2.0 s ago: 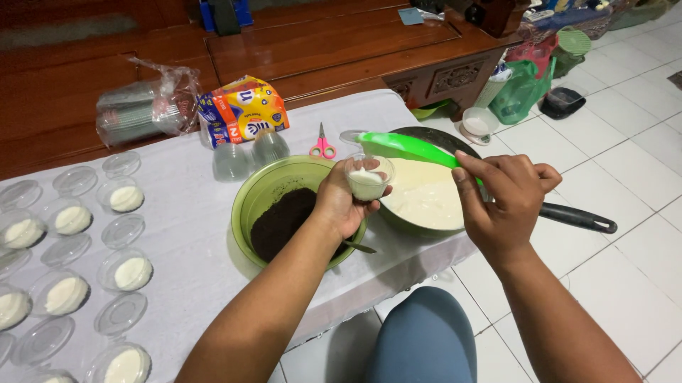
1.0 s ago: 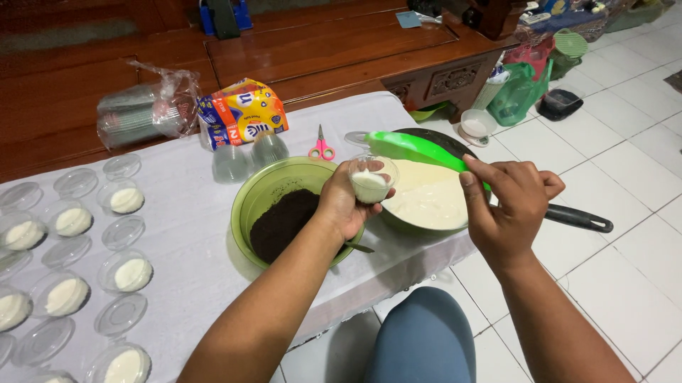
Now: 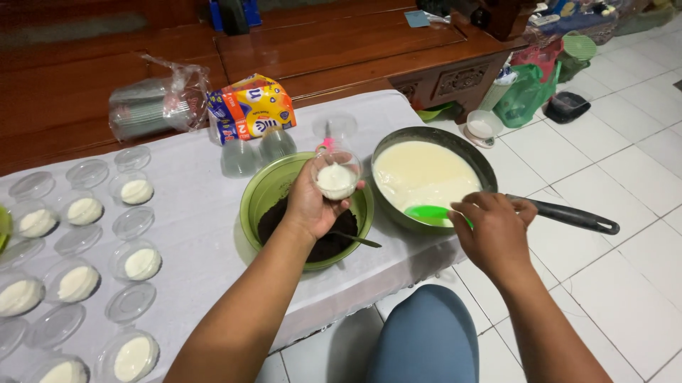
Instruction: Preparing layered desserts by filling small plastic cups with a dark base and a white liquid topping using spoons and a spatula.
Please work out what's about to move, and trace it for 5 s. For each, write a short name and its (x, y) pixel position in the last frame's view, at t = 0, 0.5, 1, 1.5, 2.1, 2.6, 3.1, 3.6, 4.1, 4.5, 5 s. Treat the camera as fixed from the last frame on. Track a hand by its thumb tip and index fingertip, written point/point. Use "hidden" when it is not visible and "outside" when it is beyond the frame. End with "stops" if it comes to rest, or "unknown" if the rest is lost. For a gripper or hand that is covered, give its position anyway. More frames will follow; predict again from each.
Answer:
green plastic spatula: (453, 217) (469, 220) stops
clear plastic cup with hinged lid: (336, 177) (266, 212) (156, 209) (178, 172) stops
clear plastic cup with hinged lid: hidden hidden hidden hidden hidden (280, 146) (281, 143) (272, 144) (286, 139) (279, 133) (216, 198)
left hand: (317, 154)/(346, 156) (261, 180)/(293, 178) (86, 233)/(129, 218) (14, 250)/(69, 228) outside/(50, 232) outside/(53, 234) outside/(55, 234) (11, 250)/(67, 231) (8, 250)/(65, 232) (9, 250)/(64, 232) (161, 213)/(184, 195)
right hand: (457, 215)/(457, 212) (300, 190)/(300, 180) (204, 179)/(203, 177) (204, 155)/(209, 158) (208, 156)/(213, 161) (262, 144)/(255, 127) (292, 137)/(275, 128) (277, 134)/(277, 136) (286, 125)/(291, 116) (276, 112)/(289, 106) (224, 173)/(243, 182)

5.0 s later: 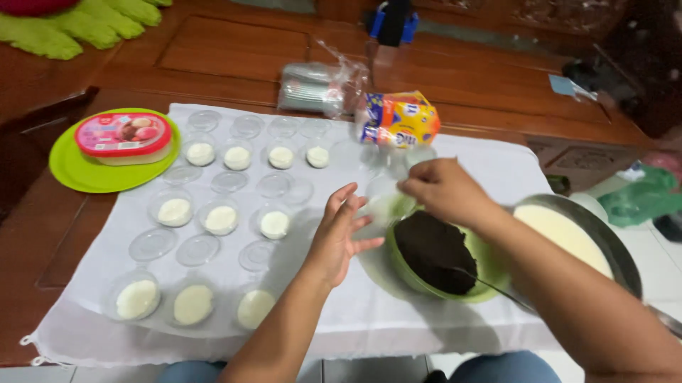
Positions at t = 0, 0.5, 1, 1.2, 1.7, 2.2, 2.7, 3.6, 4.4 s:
metal spoon: (482, 281) (505, 293) (482, 251) (479, 223) (471, 241) (476, 248) (480, 258) (503, 257) (507, 234)
clear plastic cup with hinged lid: (390, 202) (392, 244) (374, 248) (372, 252) (376, 255) (382, 258) (377, 246) (407, 234) (448, 234)
left hand: (349, 199)/(353, 186) (376, 220)/(391, 217) (356, 221)/(374, 214) (351, 219)/(369, 222) (361, 225)/(380, 234) (367, 226)/(383, 240) (351, 218)/(371, 227) (389, 203)/(403, 211) (428, 198)/(453, 211)
right hand: (405, 183)/(413, 196) (463, 269)/(475, 268) (503, 260)/(498, 259) (491, 230)/(488, 229) (478, 242)/(474, 241) (494, 249)/(485, 245) (495, 259)/(488, 256) (524, 260)/(515, 256) (518, 244)/(522, 243)

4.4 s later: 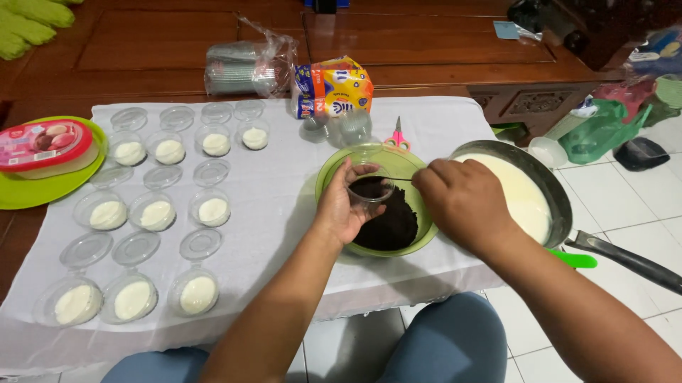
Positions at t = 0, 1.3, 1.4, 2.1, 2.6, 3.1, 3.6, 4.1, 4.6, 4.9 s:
metal spoon: (401, 179) (398, 192) (398, 195) (399, 178) (394, 184) (389, 184) (383, 185) (378, 188) (434, 180) (414, 197)
clear plastic cup with hinged lid: (369, 190) (367, 190) (367, 192) (373, 212) (370, 206) (360, 192) (349, 188) (346, 188) (323, 183) (325, 185)
left hand: (346, 159)/(374, 167) (333, 173)/(361, 167) (333, 173)/(361, 167) (371, 171)/(391, 196) (364, 166)/(383, 191) (333, 169)/(359, 169) (313, 177)/(339, 165) (309, 176)/(335, 164) (285, 170)/(319, 164) (285, 167)/(322, 162)
right hand: (421, 187)/(425, 185) (419, 189)/(427, 190) (419, 190)/(428, 192) (414, 164)/(422, 164) (414, 178)/(409, 175) (409, 183)/(408, 176) (401, 179)/(414, 182) (398, 178)/(409, 182) (455, 180)/(463, 175) (435, 198)/(434, 196)

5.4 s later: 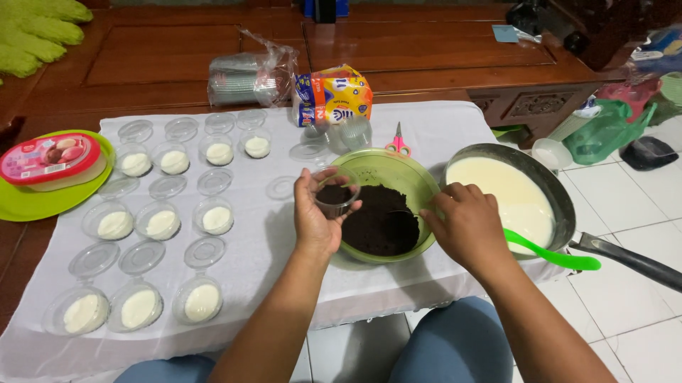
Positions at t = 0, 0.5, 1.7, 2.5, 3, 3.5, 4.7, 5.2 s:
green plastic spatula: (535, 248) (527, 241) (540, 200) (524, 202) (512, 213) (527, 204) (508, 201) (525, 209)
metal spoon: (416, 215) (439, 218) stops
clear plastic cup with hinged lid: (335, 194) (376, 193) (389, 194) (391, 196) (388, 195) (386, 195) (389, 195) (392, 196)
left hand: (304, 172)/(333, 172) (353, 166)/(382, 173) (369, 166)/(395, 174) (369, 166)/(396, 175) (366, 166)/(392, 175) (364, 166)/(392, 175) (367, 166)/(394, 175) (371, 166)/(398, 176)
right hand: (426, 215)/(433, 208) (530, 243)/(541, 235) (542, 209)/(538, 207) (529, 203)/(529, 207) (512, 209)/(512, 221) (529, 201)/(526, 214) (508, 200)/(509, 207) (523, 205)/(518, 215)

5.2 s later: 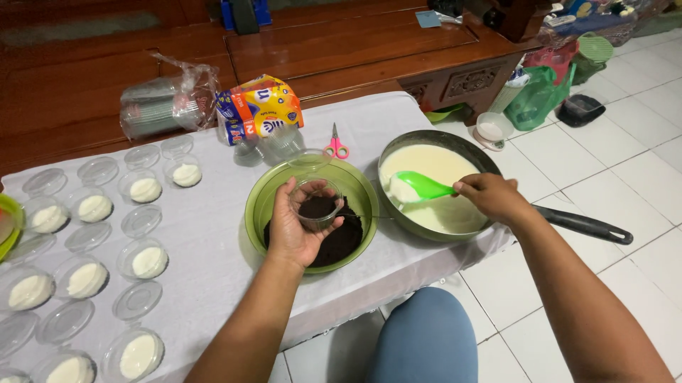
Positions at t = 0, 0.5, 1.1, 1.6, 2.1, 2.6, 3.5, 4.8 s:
green plastic spatula: (454, 190) (442, 199) (472, 182) (506, 162) (468, 146) (452, 154) (450, 157) (448, 162)
clear plastic cup with hinged lid: (318, 205) (319, 206) (329, 203) (370, 188) (392, 178) (378, 175) (371, 178) (375, 182)
left hand: (289, 179)/(320, 184) (292, 180)/(322, 185) (304, 176)/(333, 183) (349, 164)/(374, 170) (373, 152)/(394, 156) (359, 155)/(378, 153) (352, 154)/(369, 159) (358, 161)/(375, 165)
right hand: (454, 187)/(454, 196) (443, 194)/(447, 204) (476, 176)/(468, 191) (515, 159)/(515, 163) (475, 151)/(481, 150) (459, 161)/(467, 159) (454, 163)/(461, 160) (453, 170)/(459, 164)

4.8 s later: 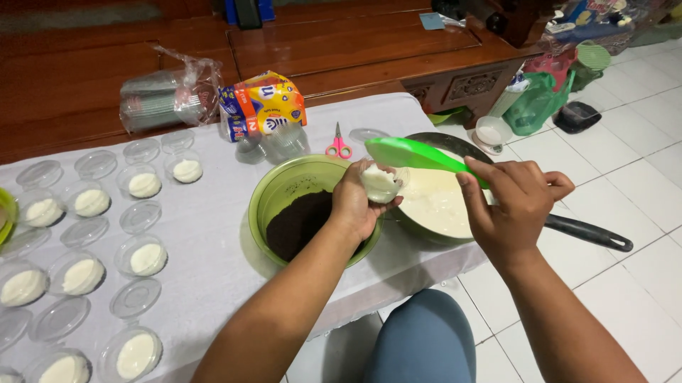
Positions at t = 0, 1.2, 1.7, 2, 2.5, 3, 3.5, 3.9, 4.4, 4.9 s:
green plastic spatula: (454, 165) (479, 218) (464, 225) (482, 226) stops
metal spoon: (386, 218) (386, 218) (386, 218) (386, 218) (386, 218) (386, 218) (386, 218) (360, 218) (330, 219) (347, 211)
clear plastic cup with hinged lid: (382, 183) (369, 181) (358, 187) (321, 205) (199, 241) (188, 240) (187, 234) (181, 229) stops
left hand: (364, 161)/(382, 165) (350, 162)/(372, 165) (338, 166)/(363, 169) (306, 182)/(330, 180) (185, 221)/(212, 218) (73, 245)/(117, 227) (66, 252)/(114, 235) (70, 251)/(115, 234) (230, 173)/(233, 174) (296, 151)/(295, 142)
right hand: (463, 173)/(469, 168) (489, 221)/(491, 226) (445, 210)/(451, 200) (318, 238)/(329, 179) (195, 272)/(192, 224) (190, 249)/(194, 215) (191, 249)/(195, 213) (186, 217)/(196, 186) (341, 229)/(345, 222) (357, 231)/(362, 228)

